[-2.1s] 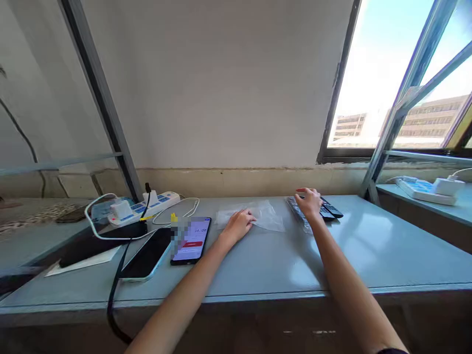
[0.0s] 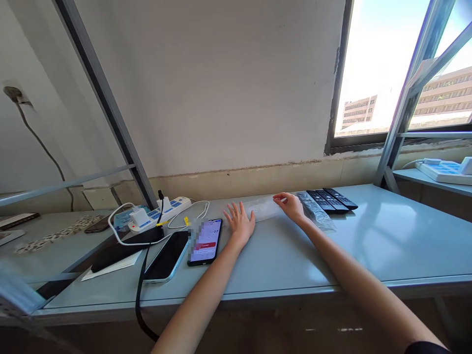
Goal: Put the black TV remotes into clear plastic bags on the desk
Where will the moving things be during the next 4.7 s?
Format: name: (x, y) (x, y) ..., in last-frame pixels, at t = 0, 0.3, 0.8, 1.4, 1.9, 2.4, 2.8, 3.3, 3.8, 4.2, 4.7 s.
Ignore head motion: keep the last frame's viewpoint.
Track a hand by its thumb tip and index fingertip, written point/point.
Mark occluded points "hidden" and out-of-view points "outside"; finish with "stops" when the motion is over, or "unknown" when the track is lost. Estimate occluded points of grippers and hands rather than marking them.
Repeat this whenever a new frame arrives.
left hand: (251, 211)/(240, 203) (254, 217)/(248, 211) (254, 216)/(246, 208) (252, 214)/(244, 205) (252, 212)/(243, 205) (251, 217)/(243, 208) (251, 217)/(242, 210) (251, 213)/(241, 204) (252, 214)/(244, 201) (253, 215)/(248, 204) (255, 217)/(253, 216)
right hand: (275, 199)/(271, 200) (270, 205)/(268, 199) (276, 203)/(280, 201) (280, 204)/(278, 200) (276, 201)/(275, 204) (276, 204)/(282, 203) (275, 211)/(279, 203) (274, 205)/(276, 197) (276, 198)/(274, 196) (279, 204)/(276, 200) (280, 199)/(281, 194)

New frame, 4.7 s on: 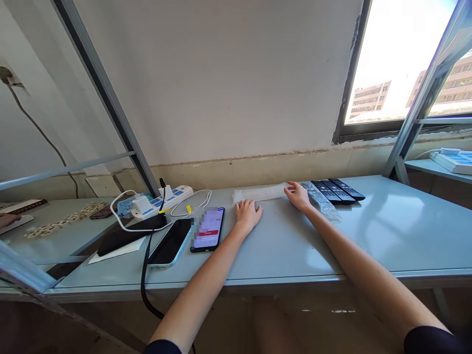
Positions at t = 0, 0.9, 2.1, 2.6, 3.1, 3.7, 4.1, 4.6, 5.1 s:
black TV remote: (319, 199) (310, 194) (298, 182) (292, 183) (292, 186) (298, 179) (271, 189) (257, 196) (255, 200)
clear plastic bag: (322, 202) (313, 199) (298, 189) (293, 190) (294, 193) (297, 186) (273, 190) (260, 194) (263, 195)
stack of clear plastic bags: (260, 194) (250, 196) stops
left hand: (257, 206)/(255, 206) (257, 206)/(254, 206) (254, 206)/(250, 204) (254, 205)/(248, 203) (254, 204)/(246, 204) (255, 205)/(249, 204) (252, 203)/(243, 182) (254, 202)/(255, 193) (254, 207)/(254, 197)
right hand: (284, 189)/(285, 184) (304, 196)/(300, 193) (288, 187)/(292, 183) (282, 189)/(283, 189) (283, 187)/(284, 189) (287, 185)/(290, 183) (269, 199)/(268, 187) (270, 194)/(263, 181) (288, 179)/(282, 183)

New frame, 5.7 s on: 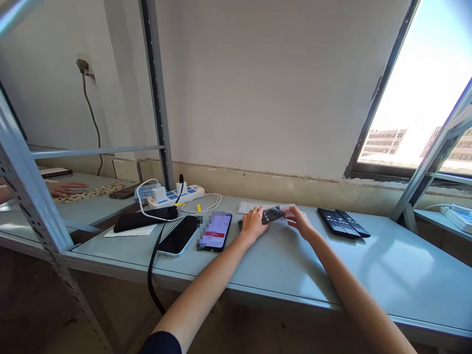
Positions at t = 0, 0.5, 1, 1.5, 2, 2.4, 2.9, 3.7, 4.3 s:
black TV remote: (263, 216) (263, 217) (264, 219) (257, 222) (256, 221) (256, 221) (266, 215) (304, 205) (309, 213)
left hand: (267, 222)/(263, 213) (264, 224)/(262, 214) (268, 228)/(265, 216) (267, 227)/(266, 215) (266, 224)/(268, 216) (265, 224)/(267, 217) (262, 219)/(265, 213) (260, 221)/(262, 211) (264, 225)/(269, 223)

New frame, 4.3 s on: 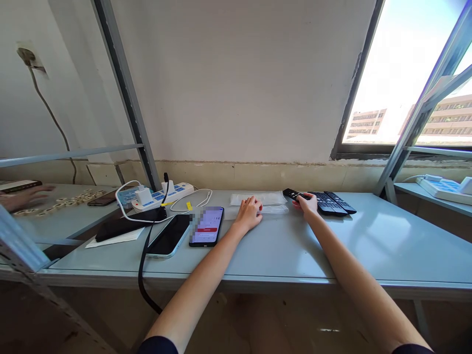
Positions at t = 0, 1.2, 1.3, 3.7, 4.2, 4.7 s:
black TV remote: (299, 198) (309, 202) stops
stack of clear plastic bags: (258, 199) (258, 199) (258, 199) (262, 208) (268, 212) (275, 213)
left hand: (257, 214)/(262, 212) (256, 212)/(259, 204) (257, 210)/(259, 206) (270, 216)/(265, 203) (272, 213)/(265, 203) (263, 210)/(263, 215)
right hand: (296, 194)/(299, 192) (282, 196)/(278, 194) (273, 198)/(266, 196) (262, 211)/(263, 202) (263, 207)/(269, 203) (264, 201)/(272, 208)

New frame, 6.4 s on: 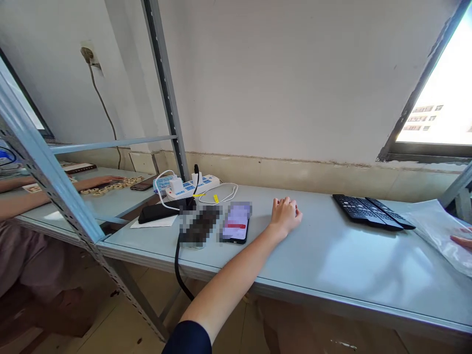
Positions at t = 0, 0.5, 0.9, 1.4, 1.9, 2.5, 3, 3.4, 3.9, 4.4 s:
black TV remote: (350, 208) (350, 208) (350, 208) (350, 208) (348, 206) (339, 211) (322, 205) (314, 201) (312, 202) (320, 200)
clear plastic bag: hidden hidden (425, 201) (298, 210) (301, 218) (292, 206) (289, 205) (288, 208) stops
left hand: (296, 211)/(297, 211) (296, 211)/(297, 210) (298, 213)/(300, 209) (296, 217)/(300, 205) (302, 222)/(306, 216) (295, 205)/(298, 211) (294, 206)/(297, 211) (294, 206)/(303, 206) (298, 209)/(301, 213) (295, 207)/(299, 211)

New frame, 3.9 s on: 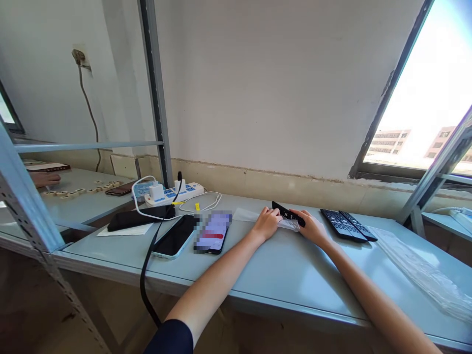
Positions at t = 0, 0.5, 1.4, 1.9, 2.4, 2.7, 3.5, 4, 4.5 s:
black TV remote: (288, 213) (295, 211) (301, 197) (292, 201) (317, 192) (315, 199) (315, 212) (315, 212) (313, 214)
clear plastic bag: (267, 218) (265, 217) (262, 217) (260, 217) (261, 215) (260, 216) (258, 213) (260, 217) (260, 218)
left hand: (277, 220)/(280, 224) (274, 218)/(278, 222) (271, 216)/(280, 218) (268, 214)/(281, 207) (280, 220)/(284, 211) (276, 214)/(282, 215) (279, 214)/(283, 209) (289, 218)/(284, 217) (290, 224)/(285, 220)
right hand: (298, 223)/(287, 211) (299, 215)/(294, 208) (317, 204)/(298, 210) (309, 211)/(293, 217) (322, 200)/(323, 199) (327, 196)/(333, 201) (343, 198)/(333, 205) (340, 197)/(333, 205) (334, 196)/(330, 205)

